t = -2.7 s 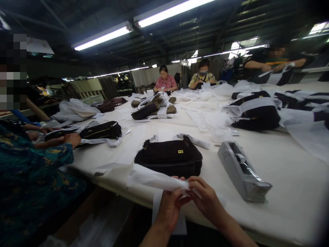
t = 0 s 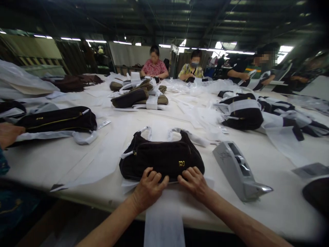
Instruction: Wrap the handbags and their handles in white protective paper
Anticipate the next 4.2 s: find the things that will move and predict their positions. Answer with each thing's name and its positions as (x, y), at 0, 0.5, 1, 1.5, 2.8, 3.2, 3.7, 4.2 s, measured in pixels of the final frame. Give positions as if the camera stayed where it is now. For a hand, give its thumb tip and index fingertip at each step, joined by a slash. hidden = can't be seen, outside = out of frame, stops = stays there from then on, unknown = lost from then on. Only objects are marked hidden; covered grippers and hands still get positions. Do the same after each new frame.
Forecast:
black handbag with gold logo: (162, 159) (163, 161) (163, 164) (162, 161) (159, 158) (160, 159) (162, 160) (157, 154)
folded white paper sheet: (167, 185) (169, 188) (170, 192) (168, 186) (162, 182) (164, 184) (167, 183) (160, 181)
wide white paper strip: (164, 221) (164, 226) (165, 223) (167, 220) (164, 219) (164, 219) (163, 226) (161, 163)
left hand: (162, 183)/(169, 180) (161, 182)/(169, 179) (162, 185)/(174, 183) (161, 182)/(172, 180) (151, 184)/(160, 181) (154, 183)/(164, 181) (153, 182)/(163, 180) (155, 187)/(154, 183)
right hand: (181, 180)/(177, 179) (182, 235)/(171, 225) unknown

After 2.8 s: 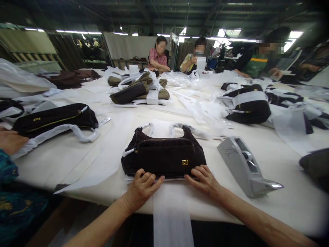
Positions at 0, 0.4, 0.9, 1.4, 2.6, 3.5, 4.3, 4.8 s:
wide white paper strip: (172, 214) (172, 214) (171, 229) (166, 163) (167, 154) (173, 153) (171, 158) (173, 153)
left hand: (156, 183)/(164, 180) (158, 182)/(169, 179) (158, 181)/(168, 178) (160, 186)/(158, 182) (155, 165)/(154, 152) (172, 146)/(174, 141) (177, 145)/(176, 146) (178, 149)/(178, 142)
right hand: (193, 179)/(186, 178) (195, 191)/(187, 184) (183, 242)/(172, 235) (173, 155)/(171, 155) (171, 137)/(172, 140) (183, 138)/(182, 133) (193, 184)/(187, 183) (191, 178)/(187, 180)

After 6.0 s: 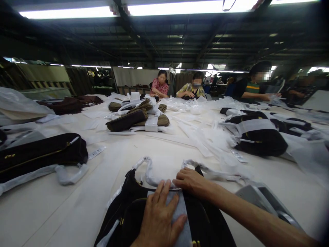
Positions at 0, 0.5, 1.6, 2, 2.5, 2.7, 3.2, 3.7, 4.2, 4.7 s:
black handbag with gold logo: (163, 221) (164, 215) (167, 230) (168, 232) (168, 234) (167, 242) (167, 241) (168, 242) (164, 244) (166, 246)
wide white paper strip: (170, 216) (172, 212) (171, 217) (172, 219) (172, 230) (169, 243) (167, 241) (168, 242) (164, 244) (166, 246)
left hand: (185, 217)/(180, 196) (186, 214)/(181, 196) (185, 214)/(181, 198) (184, 214)/(181, 197) (177, 206)/(175, 201) (173, 213)/(178, 198) (155, 216)/(163, 203) (151, 213)/(157, 200) (147, 230)/(156, 228) outside
right hand: (178, 185)/(176, 185) (172, 171)/(168, 166) (172, 167)/(161, 172) (175, 175)/(164, 182) (173, 192)/(163, 192) (176, 205)/(163, 201) (179, 230)/(163, 221) outside outside outside

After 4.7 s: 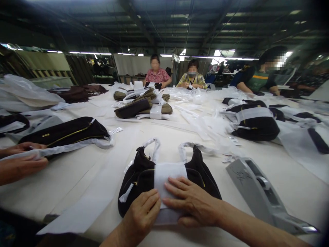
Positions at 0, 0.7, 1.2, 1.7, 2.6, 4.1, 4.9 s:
black handbag with gold logo: (170, 189) (170, 190) (169, 189) (168, 187) (170, 182) (165, 192) (162, 193)
wide white paper strip: (170, 189) (171, 188) (170, 186) (170, 185) (173, 181) (171, 190) (170, 190)
small piece of clear tape: hidden hidden hidden hidden hidden (186, 202) (187, 218)
left hand: (157, 207)/(165, 203) (184, 198)/(185, 176) (186, 202)/(185, 177) (187, 197)/(186, 176) (183, 194)/(188, 181) (179, 198)/(186, 185) (182, 201)/(188, 194)
right hand: (182, 229)/(164, 202) (186, 203)/(184, 210) (153, 161)/(157, 162) unknown

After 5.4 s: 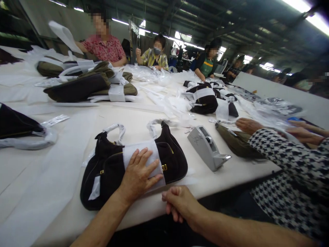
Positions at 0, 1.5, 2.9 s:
black handbag with gold logo: (135, 170) (141, 164) (144, 161)
left hand: (160, 174)/(159, 163) (160, 171)/(158, 157) (132, 183)/(132, 172)
right hand: (163, 194)/(166, 203) (186, 165)/(180, 168) (157, 168)/(150, 156)

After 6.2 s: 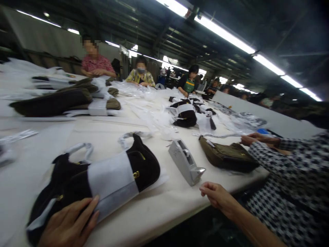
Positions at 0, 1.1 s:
small piece of clear tape: (199, 186) (95, 205)
left hand: (95, 212)/(101, 201) (92, 219)/(99, 211)
right hand: (199, 185)/(203, 192) (96, 205)/(99, 205)

